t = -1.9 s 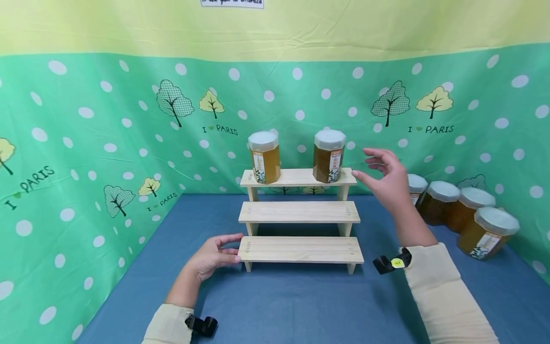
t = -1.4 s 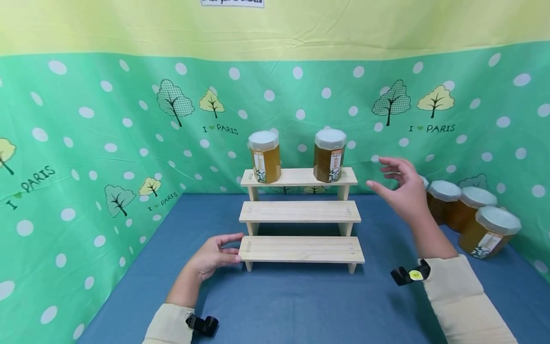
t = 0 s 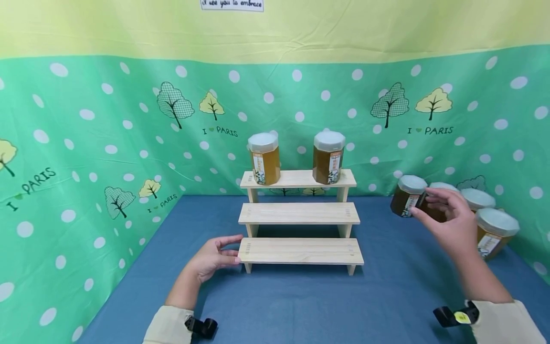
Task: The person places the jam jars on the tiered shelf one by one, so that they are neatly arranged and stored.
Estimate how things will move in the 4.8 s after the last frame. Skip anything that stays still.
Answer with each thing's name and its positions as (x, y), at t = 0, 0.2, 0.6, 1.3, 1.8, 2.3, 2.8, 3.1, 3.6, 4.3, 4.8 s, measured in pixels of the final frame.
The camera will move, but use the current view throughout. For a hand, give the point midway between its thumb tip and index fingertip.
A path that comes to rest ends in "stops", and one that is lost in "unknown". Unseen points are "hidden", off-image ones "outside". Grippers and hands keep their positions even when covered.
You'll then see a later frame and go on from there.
amber jam jar with pale lid: (491, 234) (491, 234) (491, 234) (491, 234) (491, 234) (491, 234) (488, 236) (488, 235) (486, 236) (475, 234) (467, 233)
right hand: (421, 202) (429, 205) (450, 209) (486, 218) (501, 225) (502, 226) (503, 228) (503, 227) (505, 229) (495, 226) (482, 224)

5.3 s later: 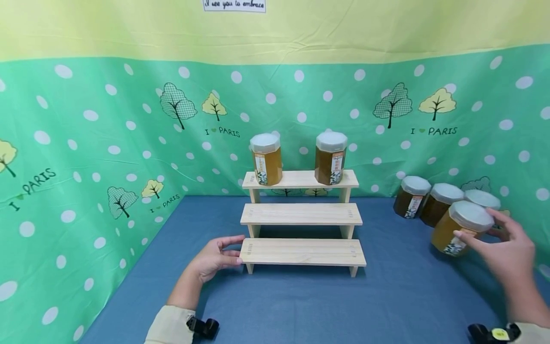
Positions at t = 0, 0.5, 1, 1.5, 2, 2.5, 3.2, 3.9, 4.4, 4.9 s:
amber jam jar with pale lid: (462, 229) (453, 228) (444, 226) (435, 225) (427, 225) (417, 227) (403, 226) (382, 224) (364, 223) (352, 219)
right hand: (475, 222) (465, 220) (456, 218) (445, 218) (437, 218) (428, 218) (414, 219) (390, 217) (372, 214) (358, 208)

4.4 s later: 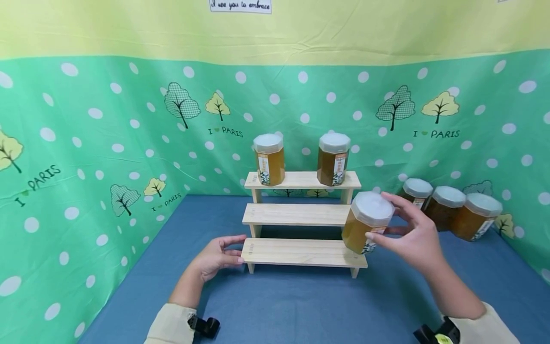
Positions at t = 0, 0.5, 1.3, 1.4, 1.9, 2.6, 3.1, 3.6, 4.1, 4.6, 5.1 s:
amber jam jar with pale lid: (367, 224) (355, 219) (325, 213) (321, 212) (307, 210) (293, 207) (284, 202) (276, 199) (271, 197) stops
right hand: (374, 215) (360, 209) (327, 203) (323, 203) (308, 200) (292, 196) (281, 190) (273, 187) (267, 186) (267, 185) (274, 191)

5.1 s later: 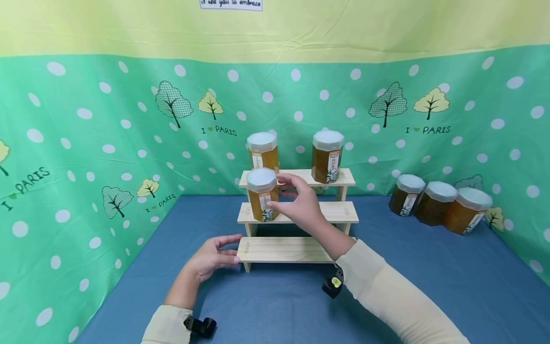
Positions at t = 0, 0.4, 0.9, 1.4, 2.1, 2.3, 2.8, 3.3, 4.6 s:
right hand: (269, 189) (281, 195) (298, 196) (316, 200) (343, 203) (353, 204) (379, 206) (407, 200) (477, 205)

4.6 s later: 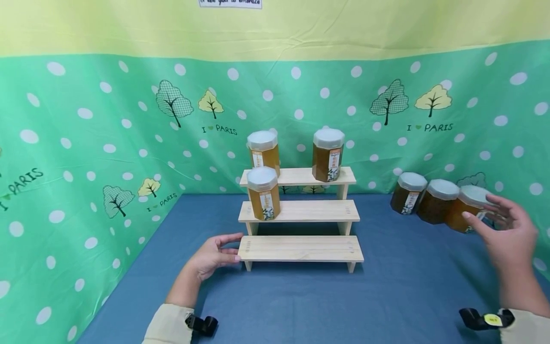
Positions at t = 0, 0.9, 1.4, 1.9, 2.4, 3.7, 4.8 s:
orange-amber jam jar with pale lid: (468, 209) (468, 209) (468, 209) (469, 208) (470, 209) (473, 225) (455, 226)
right hand: (479, 203) (486, 204) (487, 203) (485, 200) (484, 201) (492, 218) (470, 218)

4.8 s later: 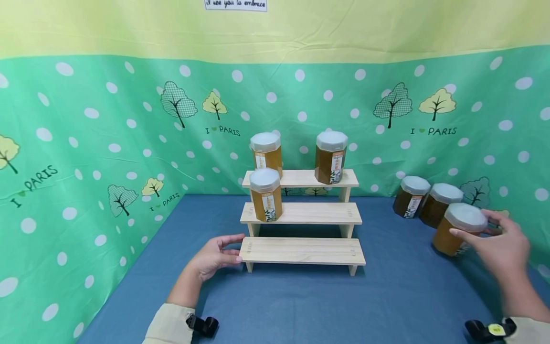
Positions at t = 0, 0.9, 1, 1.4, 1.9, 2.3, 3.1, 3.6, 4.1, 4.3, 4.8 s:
orange-amber jam jar with pale lid: (458, 230) (440, 225) (437, 225) (430, 223) (423, 219) (418, 213) (399, 207) (383, 203) (367, 201) (362, 200) (350, 197)
right hand: (473, 223) (451, 216) (449, 215) (440, 214) (432, 208) (427, 202) (409, 193) (392, 189) (374, 187) (368, 185) (354, 183)

